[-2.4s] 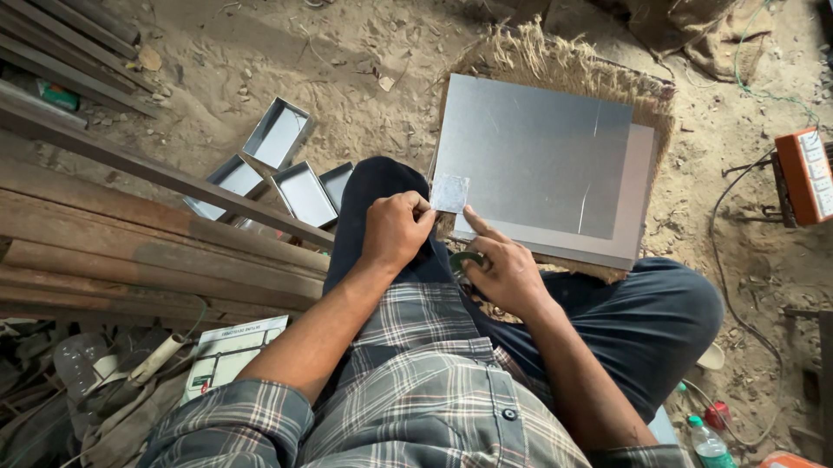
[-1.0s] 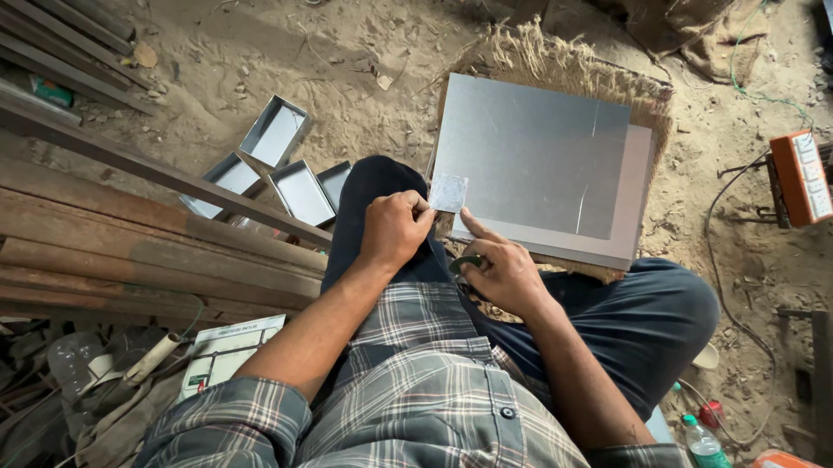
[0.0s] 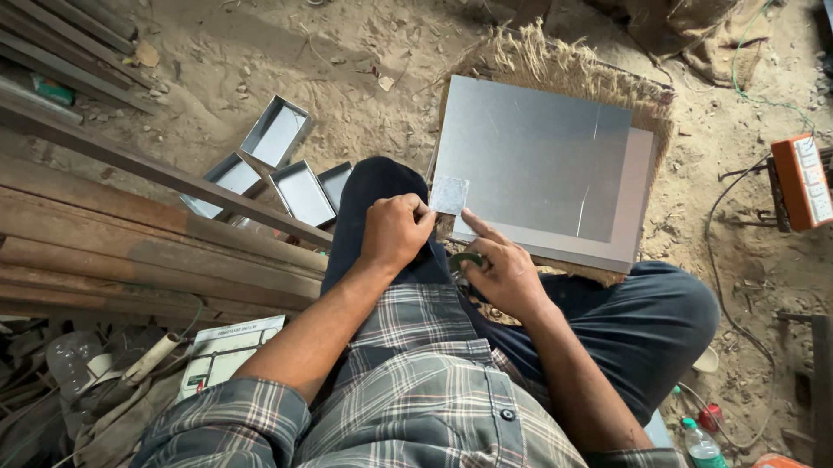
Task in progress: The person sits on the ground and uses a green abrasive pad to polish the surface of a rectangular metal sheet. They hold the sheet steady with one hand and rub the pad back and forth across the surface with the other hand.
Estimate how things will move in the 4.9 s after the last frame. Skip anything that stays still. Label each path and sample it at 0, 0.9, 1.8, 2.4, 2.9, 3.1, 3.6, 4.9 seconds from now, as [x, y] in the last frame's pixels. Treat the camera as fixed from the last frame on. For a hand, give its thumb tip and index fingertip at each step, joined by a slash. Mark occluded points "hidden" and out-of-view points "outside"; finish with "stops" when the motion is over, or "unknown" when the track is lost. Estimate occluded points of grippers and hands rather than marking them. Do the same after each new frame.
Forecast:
green abrasive disc: [466, 265] [469, 263] [469, 268] [460, 271] [502, 233] [486, 220] [474, 182] [472, 190]
left hand: [436, 208]/[426, 213] [428, 212]/[422, 210] [448, 190]/[431, 186] [451, 193]/[438, 191] [446, 189]/[447, 186] stops
right hand: [467, 267]/[472, 260] [477, 266]/[479, 261] [470, 269]/[477, 263] [463, 273]/[466, 265] [496, 230]/[501, 231] [486, 219]/[494, 208] [470, 178]/[480, 163] [468, 192]/[478, 165]

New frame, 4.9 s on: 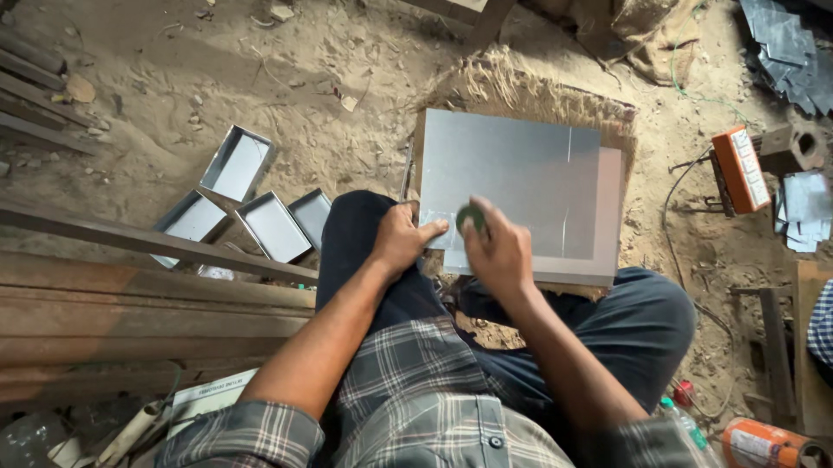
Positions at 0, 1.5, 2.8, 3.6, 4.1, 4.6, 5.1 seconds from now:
green abrasive disc: [471, 221] [468, 263] [455, 207] [444, 208] [450, 211] [456, 213] [448, 217]
right hand: [467, 223]/[474, 196] [466, 265]/[467, 239] [451, 208]/[445, 193] [443, 212]/[437, 196] [447, 215]/[442, 203] [454, 214]/[447, 202] [441, 220]/[436, 209]

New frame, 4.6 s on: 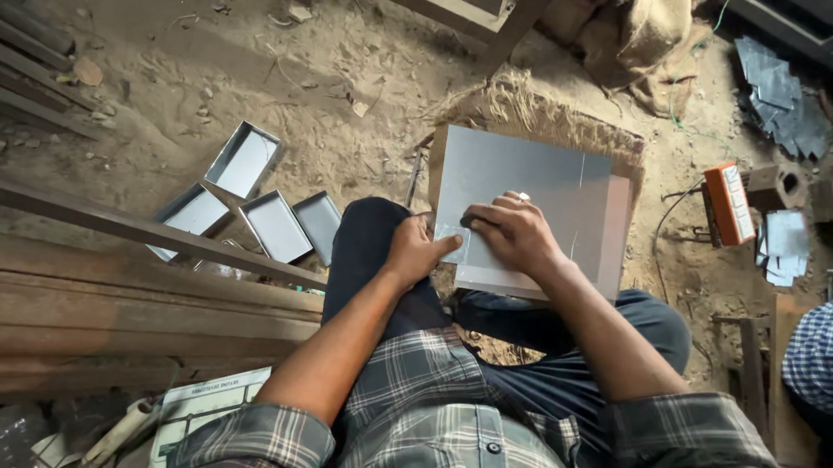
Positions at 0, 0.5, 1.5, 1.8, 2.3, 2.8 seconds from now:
green abrasive disc: [474, 220] [466, 223] [483, 211] [482, 219] [481, 217] [501, 275]
right hand: [471, 221]/[466, 208] [459, 226]/[454, 215] [483, 214]/[485, 196] [480, 215]/[493, 200] [481, 216]/[488, 204] [503, 270]/[503, 258]

